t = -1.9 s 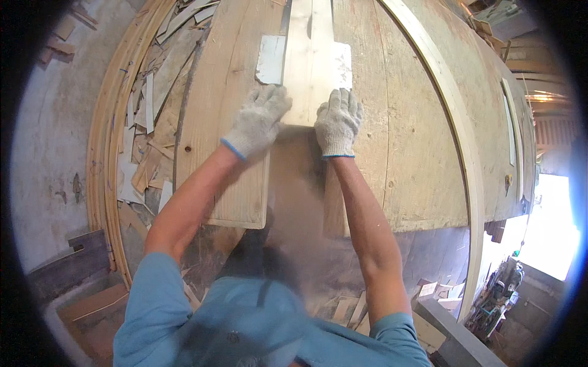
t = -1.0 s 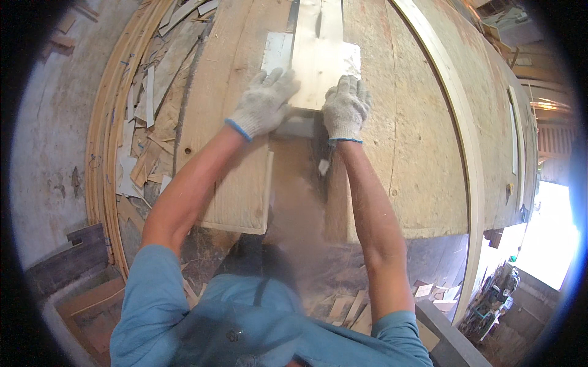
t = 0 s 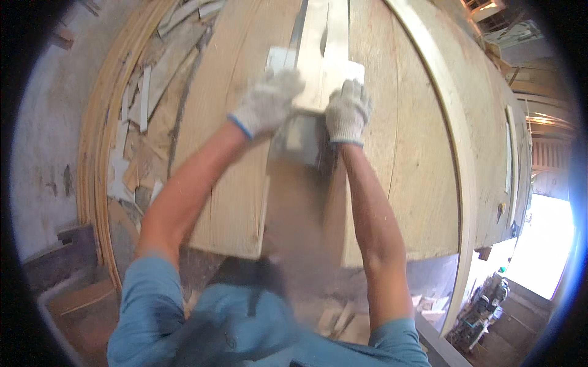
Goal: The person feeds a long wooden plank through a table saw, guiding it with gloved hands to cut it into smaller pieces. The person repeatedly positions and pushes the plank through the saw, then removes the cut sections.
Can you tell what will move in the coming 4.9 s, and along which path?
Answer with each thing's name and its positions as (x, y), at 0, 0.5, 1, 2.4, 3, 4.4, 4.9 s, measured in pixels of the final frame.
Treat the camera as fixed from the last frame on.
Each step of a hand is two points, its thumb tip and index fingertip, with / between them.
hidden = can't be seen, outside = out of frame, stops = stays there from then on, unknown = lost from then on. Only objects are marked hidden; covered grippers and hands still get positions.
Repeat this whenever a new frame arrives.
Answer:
long pale wooden plank: (324, 48) (324, 34) (324, 46) (322, 48) (324, 38) outside outside
left hand: (297, 106)/(304, 83) (289, 106)/(299, 83) (293, 103)/(296, 76) (290, 95)/(294, 71) (290, 94)/(294, 71) (307, 40)/(301, 17) (284, 20)/(295, 18)
right hand: (338, 92)/(347, 84) (339, 92)/(348, 81) (339, 88)/(349, 79) (336, 86)/(341, 76) (334, 79)/(345, 70) (353, 28)/(350, 38) (355, 30)/(361, 28)

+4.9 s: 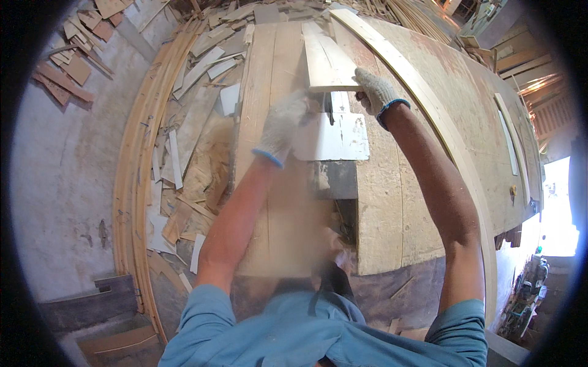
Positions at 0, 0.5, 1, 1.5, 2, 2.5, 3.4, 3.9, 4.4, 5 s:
long pale wooden plank: (326, 57) (331, 47) (390, 57) (423, 74) (489, 159) (465, 241) (433, 235) (437, 311) (359, 326) (302, 286)
left hand: (304, 101)/(308, 94) (302, 80)/(324, 85) (347, 76)/(377, 85) (372, 47)/(381, 42) (491, 189)/(498, 192) (436, 189)/(450, 180) (428, 312)/(431, 307) (358, 336)/(365, 322) (276, 327)/(284, 310) (307, 344)/(307, 339)
right hand: (350, 88)/(354, 85) (358, 59)/(362, 58) (484, 56)/(480, 81) (546, 112)/(532, 120) (548, 291)/(545, 293) outside (384, 349)/(382, 352) (511, 302)/(500, 283) (413, 327)/(408, 317) (402, 343)/(399, 329)

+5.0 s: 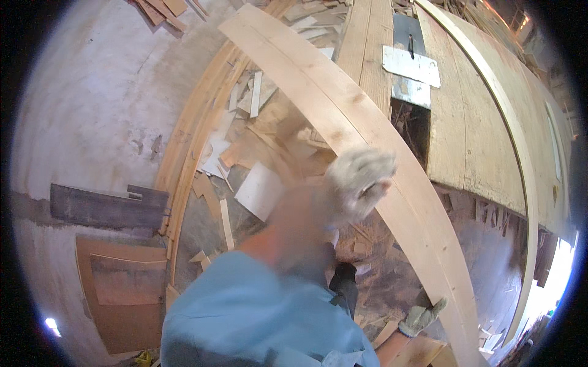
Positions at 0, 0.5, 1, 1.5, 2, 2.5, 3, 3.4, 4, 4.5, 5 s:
long pale wooden plank: (377, 161) (379, 141) (391, 126) (379, 142) (383, 150) (385, 183) (398, 213) (397, 207) (397, 194) stops
left hand: (386, 184)/(389, 171) (390, 231)/(393, 232) (400, 260)/(402, 256) (388, 258)/(390, 253) (381, 232)/(379, 237) (372, 247)/(376, 253) (378, 269)/(382, 266) (377, 254)/(384, 265) (378, 241)/(382, 254) (377, 236)/(384, 249) (372, 237)/(378, 240)
right hand: (445, 300)/(443, 286) (403, 290)/(395, 278) (429, 292)/(418, 291) (420, 284)/(408, 294) (408, 292)/(395, 300) (383, 322)/(374, 327) (364, 342)/(362, 343) (359, 344)/(359, 344) (363, 334)/(358, 339) (363, 334)/(361, 336) (365, 327)/(361, 332)

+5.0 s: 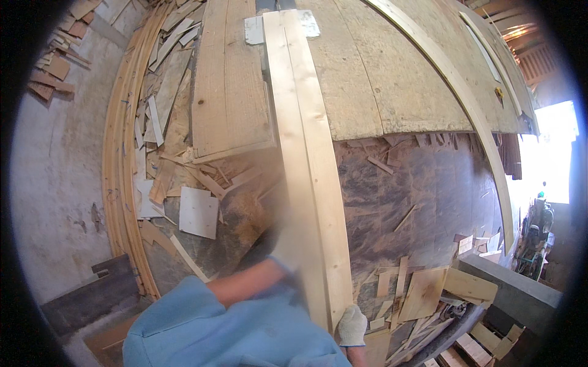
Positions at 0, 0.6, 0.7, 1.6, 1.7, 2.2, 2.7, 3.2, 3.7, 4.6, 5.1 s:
long pale wooden plank: (310, 163) (309, 162) (309, 161) (307, 153) (306, 152) (305, 149) (303, 149) (304, 146) (276, 161) (268, 157) (271, 159)
narrow pale wooden strip: hidden hidden hidden hidden hidden hidden hidden hidden (320, 157) (324, 168) (327, 173)
left hand: (305, 224)/(314, 222) (306, 220)/(310, 218) (303, 216)/(309, 215) (302, 203)/(307, 201) (300, 203)/(306, 200) (297, 200)/(303, 199) (295, 195)/(300, 194) (289, 182)/(297, 185) (276, 182)/(288, 187) (279, 192)/(285, 194) (283, 199)/(276, 192)
right hand: (346, 308)/(346, 312) (346, 302)/(344, 307) (346, 300)/(344, 305) (342, 293)/(342, 296) (342, 293)/(342, 295) (339, 292)/(340, 295) (336, 289)/(337, 291) (336, 281)/(338, 280) (341, 291)/(340, 294) (349, 314)/(347, 318) (351, 313)/(349, 316)

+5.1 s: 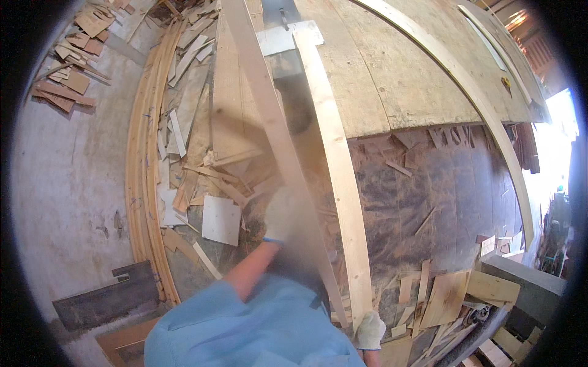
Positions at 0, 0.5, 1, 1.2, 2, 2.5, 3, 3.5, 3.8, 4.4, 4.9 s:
long pale wooden plank: (287, 161) (283, 150) (283, 150) (283, 150) (283, 150) (283, 150) (283, 150) (283, 150) (283, 150) (283, 144) (280, 142)
narrow pale wooden strip: (343, 174) (344, 170) (341, 163) (341, 163) (341, 159) (338, 151) (333, 144) (327, 141) (327, 138) (367, 131) (422, 113)
left hand: (299, 198)/(293, 192) (337, 154)/(343, 161) (335, 145)/(345, 150) (334, 142)/(343, 147) (334, 134)/(334, 144) (328, 124)/(331, 132) (323, 119)/(328, 123) (320, 117)/(323, 121) (319, 112)/(321, 113) (311, 183)/(311, 184) (302, 220)/(302, 218)
right hand: (368, 313)/(366, 317) (371, 311)/(372, 315) (373, 307)/(371, 311) (373, 307)/(372, 310) (371, 302)/(371, 304) (369, 297)/(370, 299) (363, 291)/(364, 293) (357, 289)/(357, 293) (357, 283)/(357, 287) (391, 213)/(390, 220) (431, 138)/(433, 137)

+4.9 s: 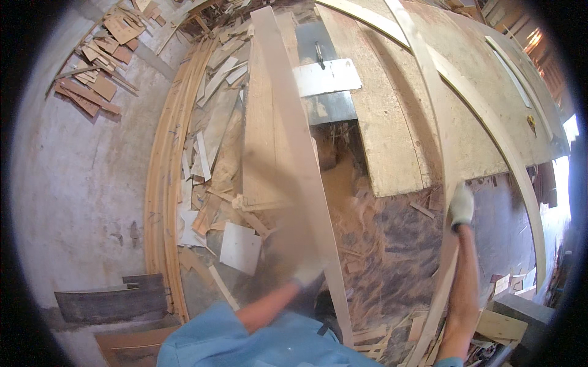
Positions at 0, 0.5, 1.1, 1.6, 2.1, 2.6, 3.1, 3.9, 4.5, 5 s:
long pale wooden plank: (310, 188) (310, 186) (320, 213) (324, 227) (324, 237) (332, 246) (340, 255) (340, 253) (341, 245) (342, 236)
narrow pale wooden strip: (451, 165) (455, 166) (471, 245) stops
left hand: (325, 264)/(324, 262) (331, 265)/(333, 266) (336, 255)/(334, 254) (332, 249)/(336, 254) (322, 234)/(326, 238) (330, 241)/(335, 242) (339, 262)/(341, 265) (342, 257)/(343, 265) (344, 245)/(343, 247) (342, 229)/(340, 229)
right hand: (458, 189)/(459, 187) (443, 171)/(453, 160) (430, 244)/(442, 236) (379, 335)/(373, 337) (420, 337)/(426, 335) (356, 359)/(352, 358) outside outside (347, 366)/outside (347, 359)/(347, 364)

